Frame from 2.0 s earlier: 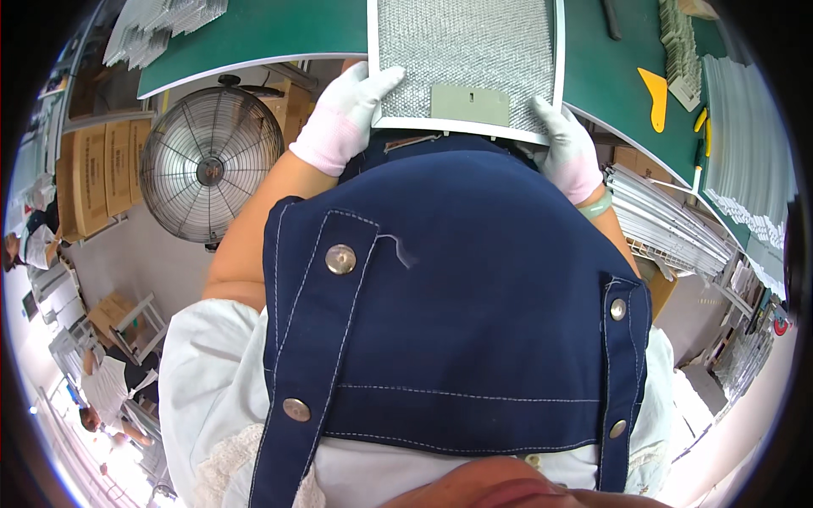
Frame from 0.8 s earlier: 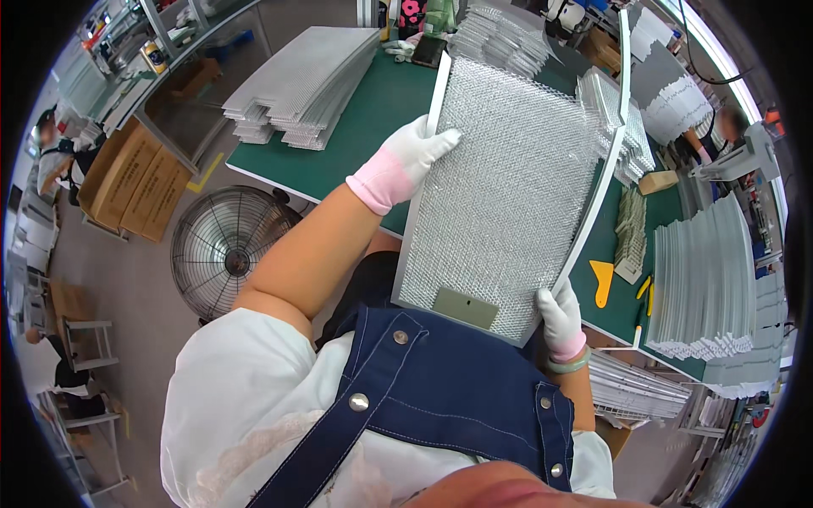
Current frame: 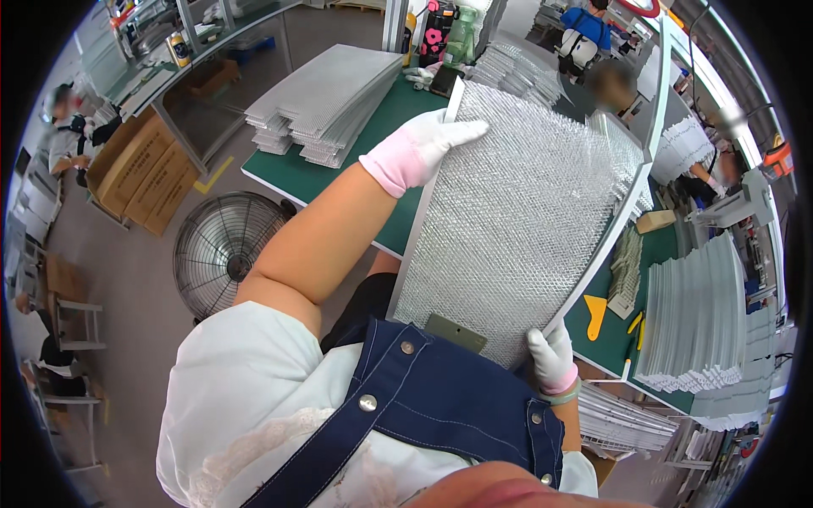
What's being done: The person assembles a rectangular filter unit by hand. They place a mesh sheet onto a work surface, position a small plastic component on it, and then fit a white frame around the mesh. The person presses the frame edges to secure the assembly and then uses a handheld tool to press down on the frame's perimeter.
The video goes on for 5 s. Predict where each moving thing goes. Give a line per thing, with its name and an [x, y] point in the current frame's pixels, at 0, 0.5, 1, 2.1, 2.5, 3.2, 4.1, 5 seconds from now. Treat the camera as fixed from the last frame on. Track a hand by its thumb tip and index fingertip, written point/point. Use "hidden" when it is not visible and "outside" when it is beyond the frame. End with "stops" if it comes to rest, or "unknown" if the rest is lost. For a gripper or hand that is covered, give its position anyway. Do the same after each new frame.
metal mesh filter panel with white frame: [508, 218] [533, 265] [505, 309] [498, 312] [497, 304] [486, 308] [475, 308] [468, 302]
left hand: [484, 127]/[493, 131] [443, 263]/[449, 240] [555, 290]/[554, 265] [543, 284]/[527, 264] [526, 262]/[513, 241] [503, 247]/[494, 228] [477, 238]/[465, 222] [449, 228]/[441, 218]
right hand: [529, 333]/[533, 297] [612, 282]/[613, 289] [575, 291]/[585, 287] [567, 287]/[584, 296] [564, 280]/[579, 283] [535, 266]/[553, 268] [504, 246]/[524, 255] [502, 244]/[516, 252]

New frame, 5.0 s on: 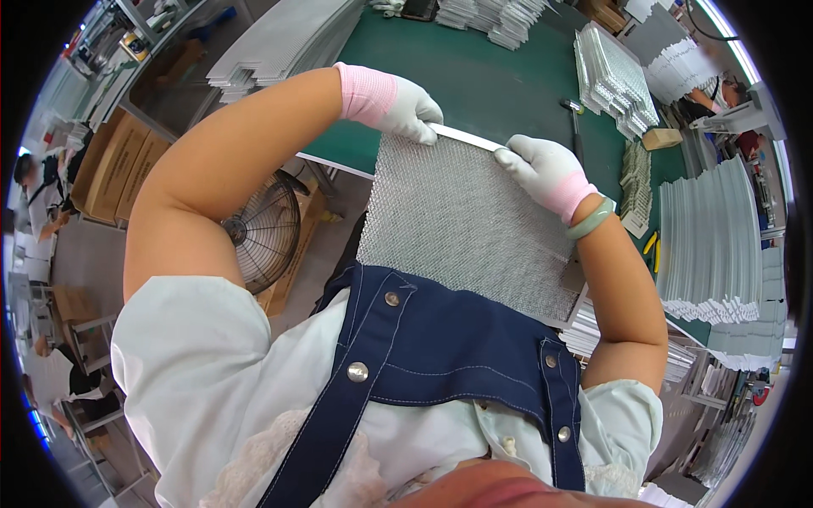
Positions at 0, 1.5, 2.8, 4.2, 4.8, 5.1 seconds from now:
metal mesh filter panel with white frame: [470, 222] [458, 222] [533, 182] [539, 87] [546, 84] [545, 83]
left hand: [436, 142]/[428, 135] [438, 135]/[418, 132] [491, 187]/[502, 167] [525, 21]/[517, 7] [521, 27]/[516, 16] [520, 28]/[517, 16]
right hand: [498, 155]/[515, 164] [459, 152]/[473, 156] [527, 207]/[522, 189] [583, 111]/[581, 94] [637, 61]/[682, 47] [648, 72]/[652, 37]

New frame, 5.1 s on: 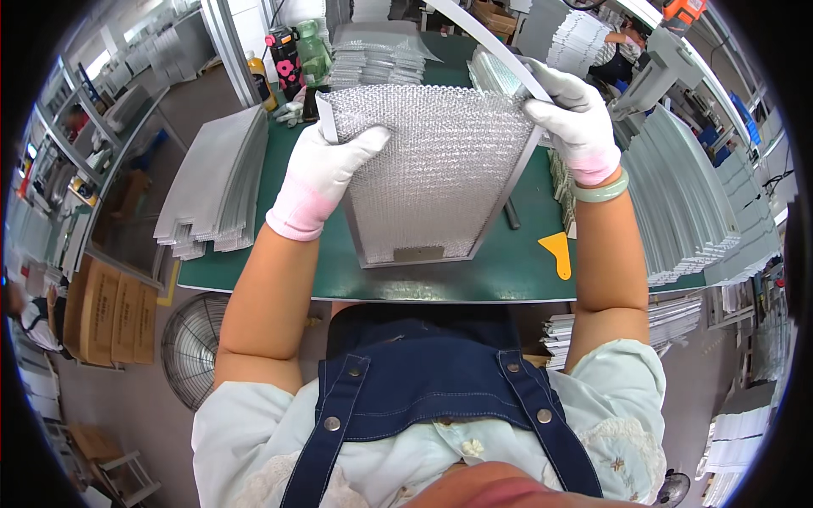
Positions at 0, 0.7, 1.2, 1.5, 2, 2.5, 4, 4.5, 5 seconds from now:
metal mesh filter panel with white frame: [426, 175] [427, 173] [462, 248] [464, 253] [461, 256] [456, 252] [437, 266] [449, 259] [453, 158]
left hand: [383, 133]/[381, 114] [386, 132]/[386, 115] [414, 188]/[418, 183] [421, 184]/[428, 179] [415, 190]/[424, 183] [396, 155]/[373, 121] [398, 183]/[374, 144] [402, 204]/[388, 169] [542, 227]/[525, 197]
right hand: [524, 104]/[518, 60] [536, 120]/[518, 76] [546, 182]/[534, 120] [534, 180]/[524, 128] [525, 173]/[511, 145] [519, 168]/[504, 141] [462, 176]/[450, 147] [481, 194]/[477, 136] [528, 248]/[535, 227]

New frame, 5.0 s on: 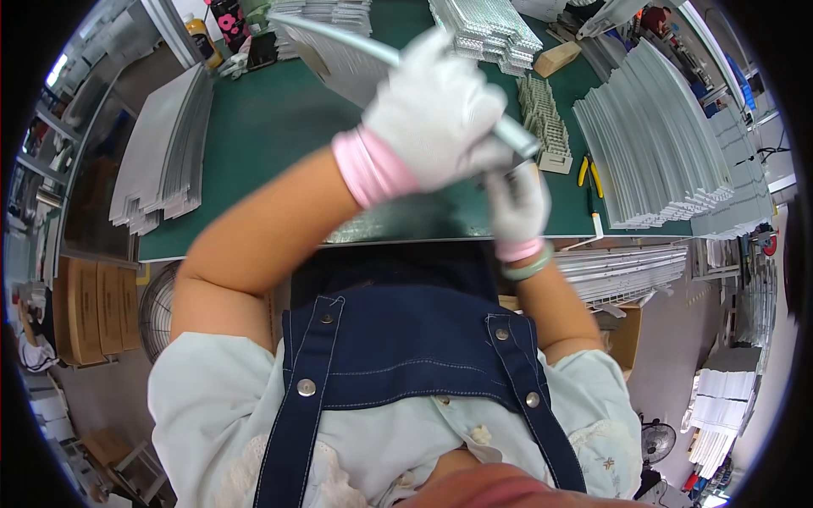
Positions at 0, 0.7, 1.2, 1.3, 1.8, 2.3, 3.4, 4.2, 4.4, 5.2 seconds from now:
metal mesh filter panel with white frame: [381, 79] [385, 106] [382, 115] [383, 113] [377, 112] [409, 91] [427, 104] stops
mallet with black handle and yellow tip: hidden [459, 109] [570, 129] [615, 116] [574, 157] [499, 201] stops
orange power screwdriver with gray screw feeder: [619, 13] [619, 13] [619, 13] [619, 13] [619, 13] [619, 13] [567, 65] [537, 65] [543, 75] [527, 89]
left hand: [496, 150]/[471, 116] [472, 186]/[456, 152] [470, 183]/[458, 148] [471, 181]/[461, 145] [470, 184]/[459, 155] [491, 179]/[475, 151] [522, 171]/[526, 136] [528, 165]/[527, 132] stops
right hand: [486, 178]/[494, 155] [453, 119]/[466, 115] [598, 172]/[610, 168] [607, 164]/[617, 165] [578, 191]/[599, 187] [509, 153]/[511, 150] unknown

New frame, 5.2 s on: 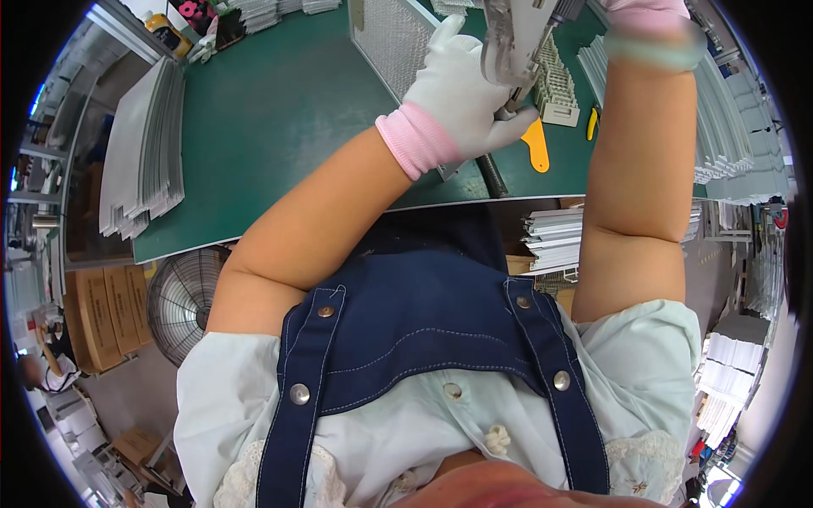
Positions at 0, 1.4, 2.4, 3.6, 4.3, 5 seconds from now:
metal mesh filter panel with white frame: [404, 53] [338, 169] [493, 251] [496, 197] [487, 201] [487, 192]
orange power screwdriver with gray screw feeder: [523, 32] [579, 1] [511, 81] hidden [548, 46] outside
left hand: [530, 118]/[520, 86] [287, 110]/[270, 105] [441, 252]/[444, 245] [477, 171]/[469, 147] [475, 175]/[470, 150] [459, 173]/[440, 154]

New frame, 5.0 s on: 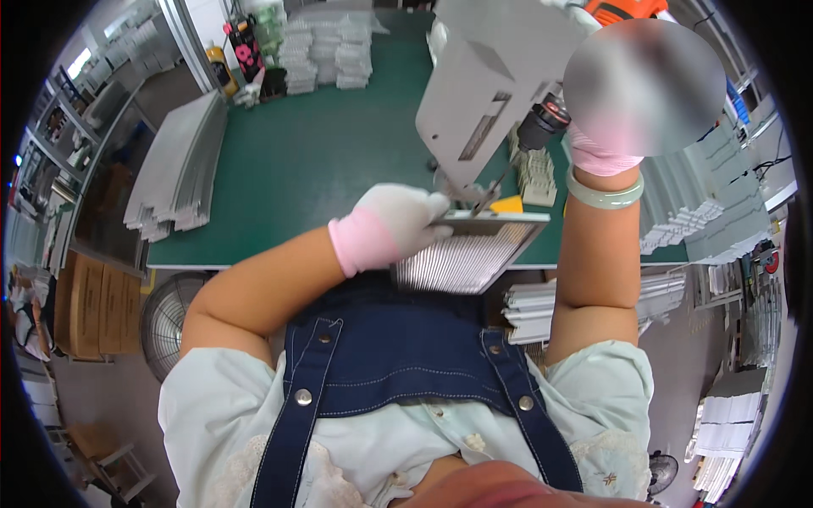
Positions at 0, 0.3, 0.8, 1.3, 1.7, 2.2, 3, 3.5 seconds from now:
metal mesh filter panel with white frame: [464, 250] [412, 257] [331, 183] [314, 172] [315, 172] [327, 195] [336, 190] [366, 178]
mallet with black handle and yellow tip: [451, 187] [451, 187] [451, 187] [468, 105] [452, 96] [448, 155] [461, 161] [461, 161]
orange power screwdriver with gray screw feeder: [508, 83] [555, 75] [617, 18] [617, 18] [617, 18] [617, 18] hidden hidden
left hand: [442, 233]/[429, 218] [367, 260]/[354, 246] [201, 239]/[196, 229] [254, 226]/[244, 219] [254, 228]/[245, 222] [342, 282]/[353, 253] [333, 231]/[318, 203] [361, 238]/[365, 250]
right hand: [582, 21]/outside [622, 10]/[619, 12] [540, 153]/[550, 151] [482, 144]/[492, 141] [497, 117]/[511, 105] [467, 176]/[478, 168] [445, 216]/[445, 219] [442, 222]/[439, 222]

